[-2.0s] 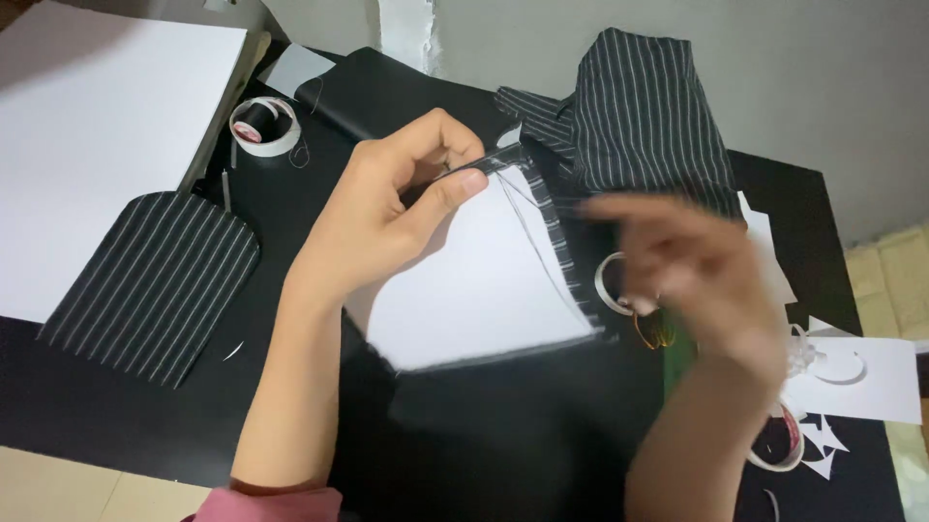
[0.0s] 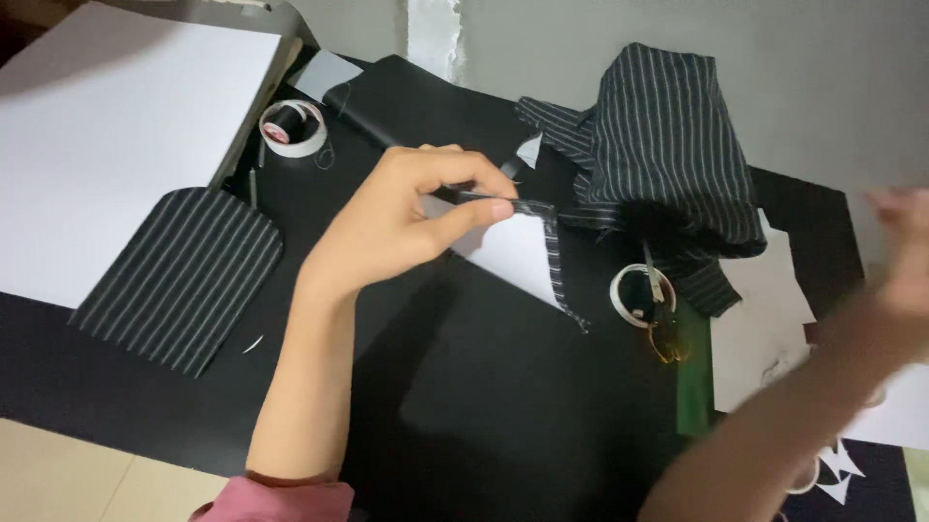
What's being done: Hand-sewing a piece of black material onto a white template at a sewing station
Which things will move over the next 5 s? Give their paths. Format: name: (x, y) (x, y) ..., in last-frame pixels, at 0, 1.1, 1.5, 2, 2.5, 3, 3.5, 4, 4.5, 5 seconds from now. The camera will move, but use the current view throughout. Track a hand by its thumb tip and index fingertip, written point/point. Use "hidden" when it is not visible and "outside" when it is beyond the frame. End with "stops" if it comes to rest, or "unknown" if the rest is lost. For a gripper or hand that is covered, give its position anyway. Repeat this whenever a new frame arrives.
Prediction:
white template with black pinstriped fabric edging: (501, 251) (545, 306) (543, 299) (547, 300) (524, 382) (525, 381) (530, 377) (533, 365) (533, 337) (540, 330)
sewing needle with black thread: hidden (594, 233) (591, 228) (568, 269) (540, 353) (539, 362) (542, 362) (545, 352) (569, 317) (590, 276)
left hand: (511, 208)/(512, 216) (587, 237)/(589, 246) (583, 234)/(588, 238) (561, 258)/(567, 269) (540, 309)/(530, 351) (547, 320)/(533, 364) (548, 318)/(536, 363) (547, 302)/(539, 350) (568, 318)/(565, 330) (578, 283)/(576, 286)

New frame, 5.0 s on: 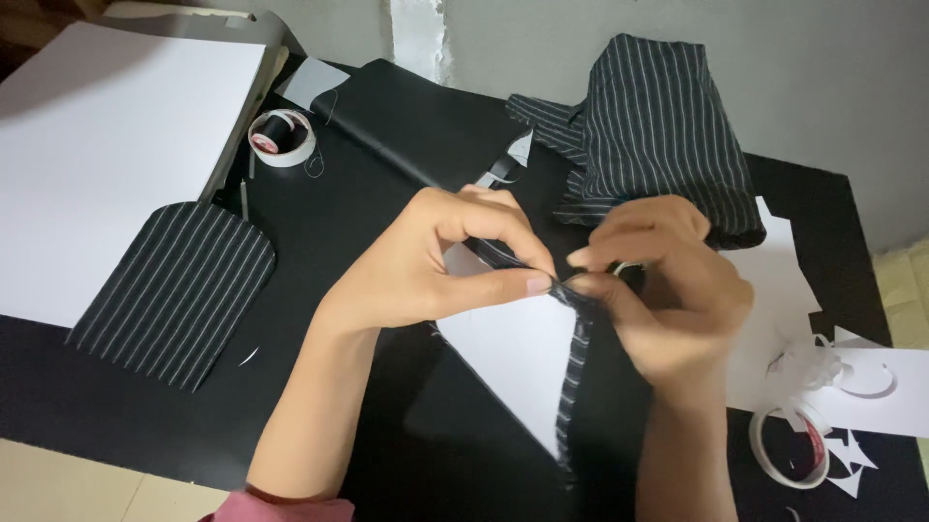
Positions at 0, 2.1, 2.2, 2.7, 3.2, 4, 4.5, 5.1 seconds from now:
white template with black pinstriped fabric edging: (515, 336) (451, 218) (493, 253) (528, 278) (527, 267) (459, 219) (446, 199) (490, 242)
sewing needle with black thread: (569, 277) hidden hidden (573, 223) (576, 222) (568, 203) (550, 176) (588, 245)
left hand: (553, 286)/(551, 289) (420, 139)/(431, 140) (499, 187)/(503, 177) (561, 224)/(554, 230) (569, 224)/(557, 229) (555, 192)/(545, 211) (546, 192)/(529, 209) (576, 254)/(564, 262)
right hand: (566, 266)/(583, 265) outside (759, 226)/(776, 251) (592, 241)/(591, 239) (603, 232)/(599, 235) (597, 231)/(594, 259) (655, 197)/(621, 195) (607, 223)/(601, 238)

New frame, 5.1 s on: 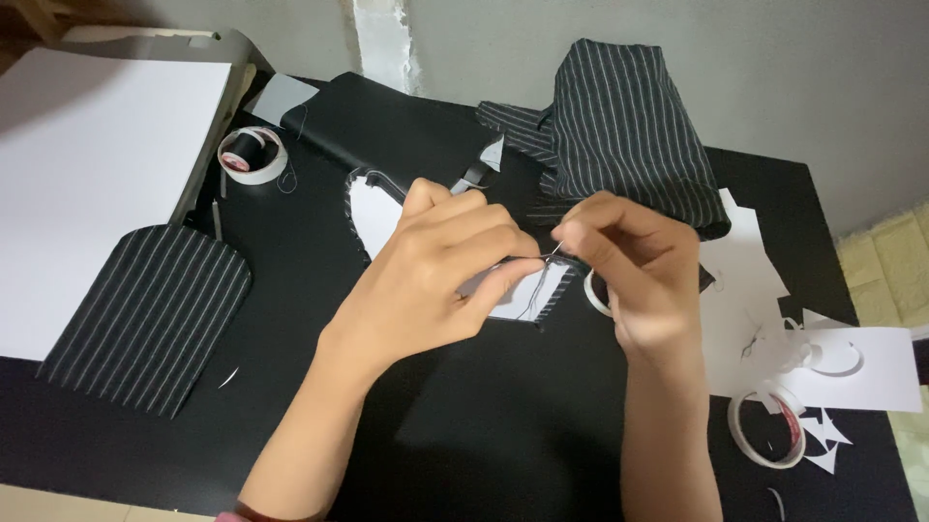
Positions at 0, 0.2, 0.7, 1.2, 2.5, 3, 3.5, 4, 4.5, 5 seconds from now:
white template with black pinstriped fabric edging: (457, 254) (446, 253) (432, 280) (411, 223) (350, 280) (329, 281) (428, 291) (480, 302) (483, 317) (482, 326)
sewing needle with black thread: (555, 249) hidden hidden hidden hidden hidden hidden (530, 256) (529, 264) (517, 261)
left hand: (540, 261)/(530, 268) (526, 257)/(511, 269) (467, 228)/(459, 241) (422, 161)/(425, 172) (361, 195)/(367, 202) (346, 218)/(340, 226) (444, 226)/(446, 235) (506, 266)/(511, 271) (511, 272)/(514, 280) (507, 263)/(506, 274)
right hand: (571, 227)/(567, 243) (669, 180)/(657, 189) (882, 201)/(881, 189) (738, 171)/(752, 167) unknown

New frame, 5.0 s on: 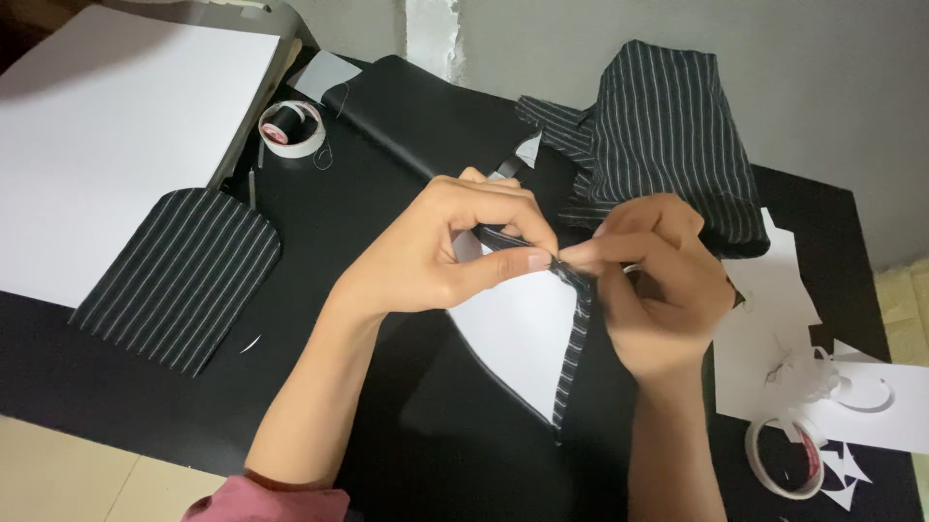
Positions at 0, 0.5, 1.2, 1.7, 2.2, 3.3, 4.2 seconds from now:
white template with black pinstriped fabric edging: (520, 319) (512, 331) (494, 291) (287, 167) (241, 143) (539, 266) (492, 224)
sewing needle with black thread: (557, 258) (559, 264) (558, 213) hidden hidden (588, 214) (587, 218)
left hand: (552, 257)/(549, 270) (546, 268)/(550, 274) (561, 221)/(551, 233) (354, 56)/(343, 90) (230, 40)/(234, 73) (578, 214)/(568, 217) (585, 220)/(576, 225)
right hand: (600, 242)/(569, 256) (578, 249)/(578, 256) (576, 212)/(569, 224) outside unknown

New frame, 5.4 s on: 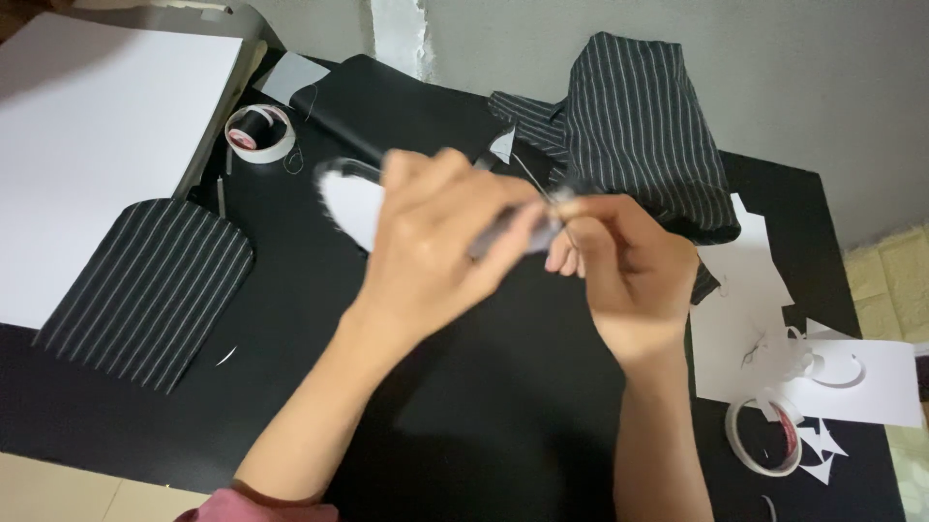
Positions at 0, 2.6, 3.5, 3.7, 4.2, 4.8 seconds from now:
white template with black pinstriped fabric edging: (436, 215) (468, 275) (512, 288) (513, 287) (513, 287) (514, 313)
sewing needle with black thread: (533, 178) hidden (546, 215) (547, 215) (547, 217) (554, 240)
left hand: (536, 199)/(527, 204) (487, 216)/(487, 224) (535, 224)/(535, 235) (536, 225)/(536, 235) (535, 225)/(538, 233) (544, 245)/(550, 252)
right hand: (588, 213)/(559, 222) (910, 192)/(864, 220) (586, 209)/(563, 211) (587, 209)/(565, 215) (588, 210)/(564, 215) (574, 222)/(568, 237)

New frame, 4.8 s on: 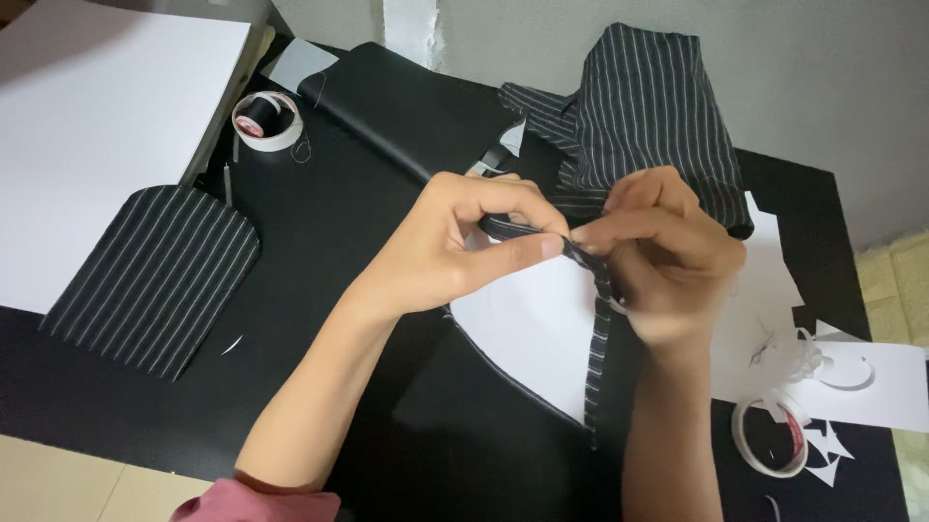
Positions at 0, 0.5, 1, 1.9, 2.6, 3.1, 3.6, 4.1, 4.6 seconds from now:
white template with black pinstriped fabric edging: (528, 313) (516, 317) (515, 306) (326, 151) (209, 123) (504, 227) (513, 248) (493, 221) (475, 202)
sewing needle with black thread: (569, 238) (562, 240) (562, 230) hidden hidden hidden (562, 200) (567, 201) (567, 191)
left hand: (561, 244)/(567, 251) (554, 247)/(559, 253) (556, 239)/(559, 245) (397, 88)/(393, 100) (212, 43)/(214, 66) (499, 165)/(503, 154) (550, 203)/(544, 201) (558, 203)/(554, 211) (562, 191)/(550, 199)
right hand: (590, 220)/(584, 235) (580, 229)/(577, 245) (595, 227)/(577, 231) (828, 196)/(809, 201) unknown

